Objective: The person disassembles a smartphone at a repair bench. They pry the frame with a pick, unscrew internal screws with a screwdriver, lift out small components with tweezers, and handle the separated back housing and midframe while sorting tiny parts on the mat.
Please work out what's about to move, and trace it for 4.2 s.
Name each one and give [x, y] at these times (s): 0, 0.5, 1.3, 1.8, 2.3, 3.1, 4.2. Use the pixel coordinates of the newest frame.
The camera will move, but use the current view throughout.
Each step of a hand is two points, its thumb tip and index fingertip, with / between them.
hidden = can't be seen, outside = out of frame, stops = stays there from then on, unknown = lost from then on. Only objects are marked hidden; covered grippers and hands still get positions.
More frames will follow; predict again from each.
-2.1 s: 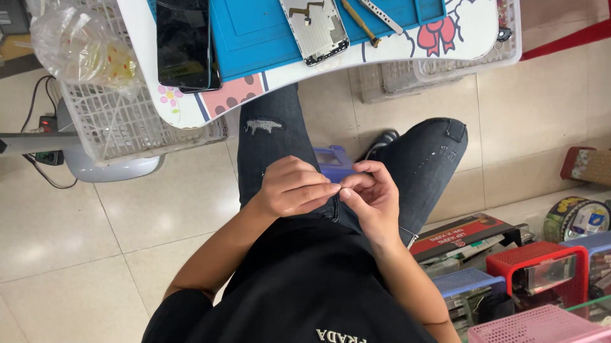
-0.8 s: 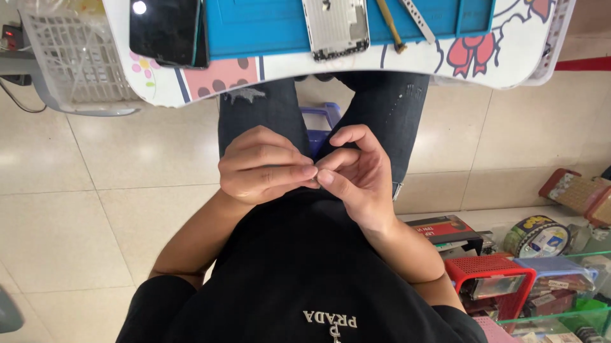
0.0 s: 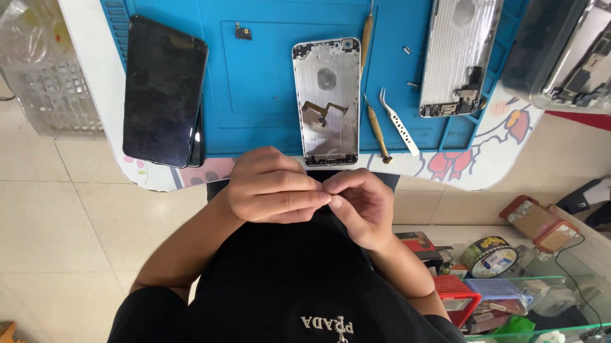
thin black flex cable: [323, 111] [323, 111] [322, 86] [331, 84] [336, 83] [230, 128] [242, 161]
tiny metal bracket: hidden hidden hidden hidden hidden [321, 155] [262, 96]
left hand: [325, 198]/[326, 192] [330, 218]/[334, 220] [318, 103]/[311, 86] [325, 102]/[319, 92] [323, 91]/[321, 87] [206, 122]/[217, 124] [218, 152]/[229, 153]
right hand: [332, 198]/[334, 186] [345, 209]/[353, 203] [377, 163]/[394, 151] [378, 172]/[392, 163] [375, 177]/[386, 168] [326, 160]/[337, 148] [255, 103]/[250, 83]

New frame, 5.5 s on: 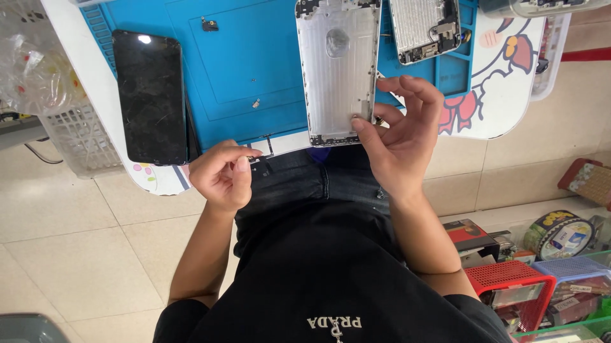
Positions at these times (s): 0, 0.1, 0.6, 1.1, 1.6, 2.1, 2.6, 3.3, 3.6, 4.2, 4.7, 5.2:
empty silver phone back housing: [338, 71] [342, 70] [414, 69] [520, 52] [432, 43] [430, 84] [496, 92] [487, 81] stops
thin black flex cable: [260, 158] [260, 157] [261, 154] [261, 154] [264, 152] [282, 143] [336, 136] [294, 133] [287, 132] stops
gold precision screwdriver: [366, 86] [366, 86] [366, 86] [366, 86] [366, 86] [366, 86] [366, 86] [366, 86] [369, 77] [347, 112] [337, 116] [345, 119]
left hand: [246, 153]/[253, 151] [245, 151]/[253, 151] [246, 148]/[251, 147] [247, 147]/[252, 147] [250, 146]/[256, 145] [265, 142]/[270, 140] [316, 135]/[322, 133] [277, 132]/[282, 131] [269, 130]/[272, 131] [265, 136]/[270, 128] stops
right hand: [357, 122]/[404, 84] [362, 121]/[412, 83] [432, 109]/[477, 111] [473, 95]/[531, 95] [430, 87]/[468, 82] [468, 102]/[480, 95] [527, 116]/[533, 102] [415, 104]/[422, 88] [357, 85]/[372, 80] [354, 97]/[359, 87] [340, 102]/[343, 92] [349, 95]/[347, 96]

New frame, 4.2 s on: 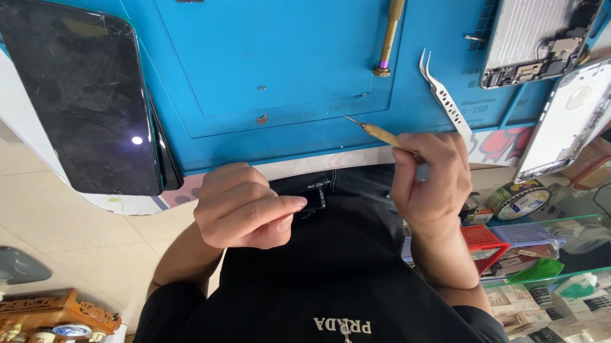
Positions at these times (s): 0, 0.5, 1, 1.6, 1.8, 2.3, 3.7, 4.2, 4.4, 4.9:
thin black flex cable: [315, 200] [315, 203] [316, 203] [312, 203] [307, 198] [301, 209] [295, 208] stops
gold precision screwdriver: [387, 136] [372, 138] [383, 147] [343, 138] hidden hidden hidden [399, 171] [420, 170] [371, 197]
left hand: [288, 200]/[298, 197] [289, 204]/[298, 201] [289, 204]/[299, 200] [287, 196]/[293, 197] [280, 192]/[288, 193] [270, 196]/[283, 201] [271, 200]/[278, 199] stops
right hand: [408, 140]/[423, 137] [388, 142]/[398, 138] [407, 144]/[402, 141] [371, 162]/[352, 131] [372, 174]/[339, 131] [375, 179]/[337, 131] [379, 192]/[340, 148] [387, 195]/[393, 160] [383, 186]/[395, 176] [347, 216]/[361, 209]

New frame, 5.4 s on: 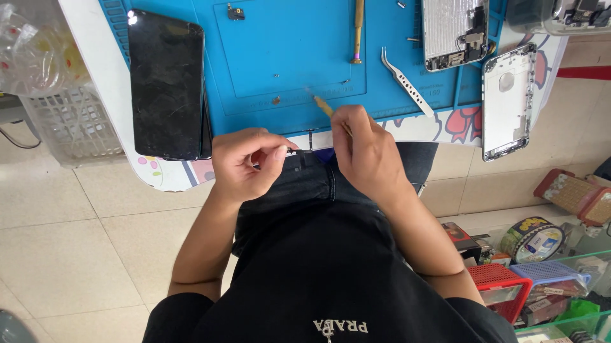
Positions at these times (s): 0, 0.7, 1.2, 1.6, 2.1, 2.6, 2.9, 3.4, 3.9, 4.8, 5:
thin black flex cable: [301, 152] [301, 149] [320, 151] [337, 162] [363, 174] [379, 164] [383, 167] [393, 166] [377, 166] [318, 163] [319, 166]
gold precision screwdriver: [327, 109] [313, 89] [300, 99] stops
left hand: [284, 143]/[288, 145] [285, 142]/[288, 144] [301, 145]/[303, 148] [321, 157]/[324, 158] [347, 171]/[350, 171] [361, 180]/[367, 167] [377, 172]/[378, 160] [393, 171]/[388, 168] [368, 169]/[365, 168] [306, 163]/[306, 164] [308, 165]/[306, 165]
right hand: [335, 128]/[339, 118] [316, 130]/[310, 104] [372, 142]/[363, 122] [378, 147]/[376, 133] [381, 161]/[372, 152] [398, 156]/[402, 150] [405, 159]/[409, 156] [413, 160]/[418, 154] [405, 155]/[406, 142] [380, 104]/[382, 94] [402, 75]/[406, 57]

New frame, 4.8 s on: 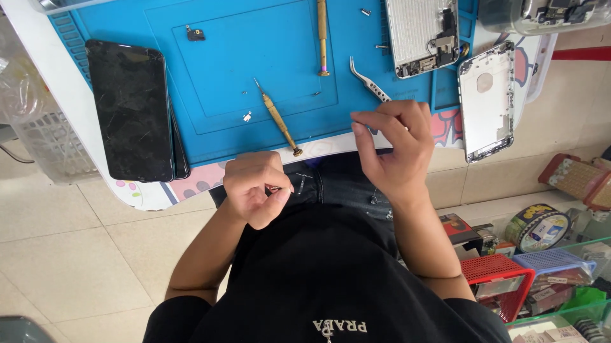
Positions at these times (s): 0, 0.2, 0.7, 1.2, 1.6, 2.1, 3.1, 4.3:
empty silver phone back housing: [487, 102] [487, 102] [487, 102] [487, 102] [487, 102] [487, 102] [488, 97] [606, 32]
thin black flex cable: [297, 186] [299, 188] [299, 192] [301, 190] [325, 185] [364, 201] [386, 207] [401, 208]
left hand: [285, 187]/[285, 188] [288, 188]/[286, 188] [293, 193]/[287, 194] [294, 189]/[288, 192] [315, 186]/[308, 190] [357, 201]/[348, 204] [379, 205]/[369, 206] [395, 207]/[385, 206]
right hand: [356, 121]/[356, 114] [375, 92]/[376, 76] [364, 21]/[371, 18] [375, 58]/[377, 49] [447, 107]/[430, 96] [461, 45]/[474, 51] [457, 139]/[549, 107] [551, 46]/outside

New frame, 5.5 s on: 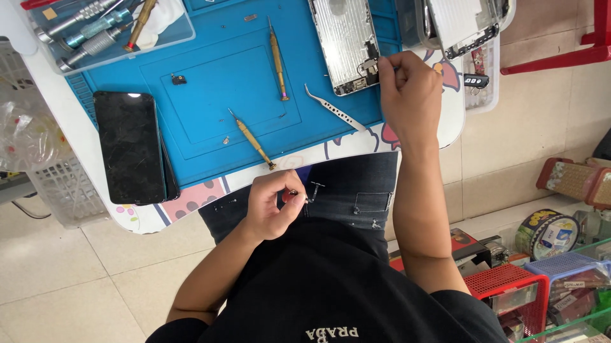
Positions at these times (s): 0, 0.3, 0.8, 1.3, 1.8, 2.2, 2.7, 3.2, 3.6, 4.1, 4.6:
silver phone housing with components: [347, 42] [355, 44] [360, 94] [275, 174] [242, 169] [223, 197] [222, 200] [231, 192] [282, 180] [296, 179] [330, 179]
thin black flex cable: [311, 197] [308, 196] [298, 203] [281, 219] [245, 208] [233, 239] [230, 242] [239, 233] [288, 219] [303, 217] [331, 214]
gold precision screwdriver: [251, 139] [251, 139] [251, 139] [251, 139] [251, 139] [251, 139] [247, 136] [303, 125] [424, 91] [423, 97] hidden
left hand: [303, 197]/[298, 199] [300, 196]/[295, 199] [286, 205]/[286, 207] [268, 222]/[273, 224] [241, 210]/[251, 208] [223, 239]/[233, 243] [220, 240]/[232, 243] [231, 230]/[240, 233] [277, 218]/[282, 222] [295, 216]/[298, 221] [330, 218]/[334, 218]
right hand: [384, 58]/[387, 68] [400, 56]/[391, 68] [418, 124]/[408, 135] [332, 183]/[332, 185] [347, 156]/[335, 137] [314, 156]/[301, 145] [249, 161]/[273, 150] [307, 145]/[318, 146] [425, 110]/[433, 119] [411, 96]/[422, 86] [362, 77]/[366, 71]

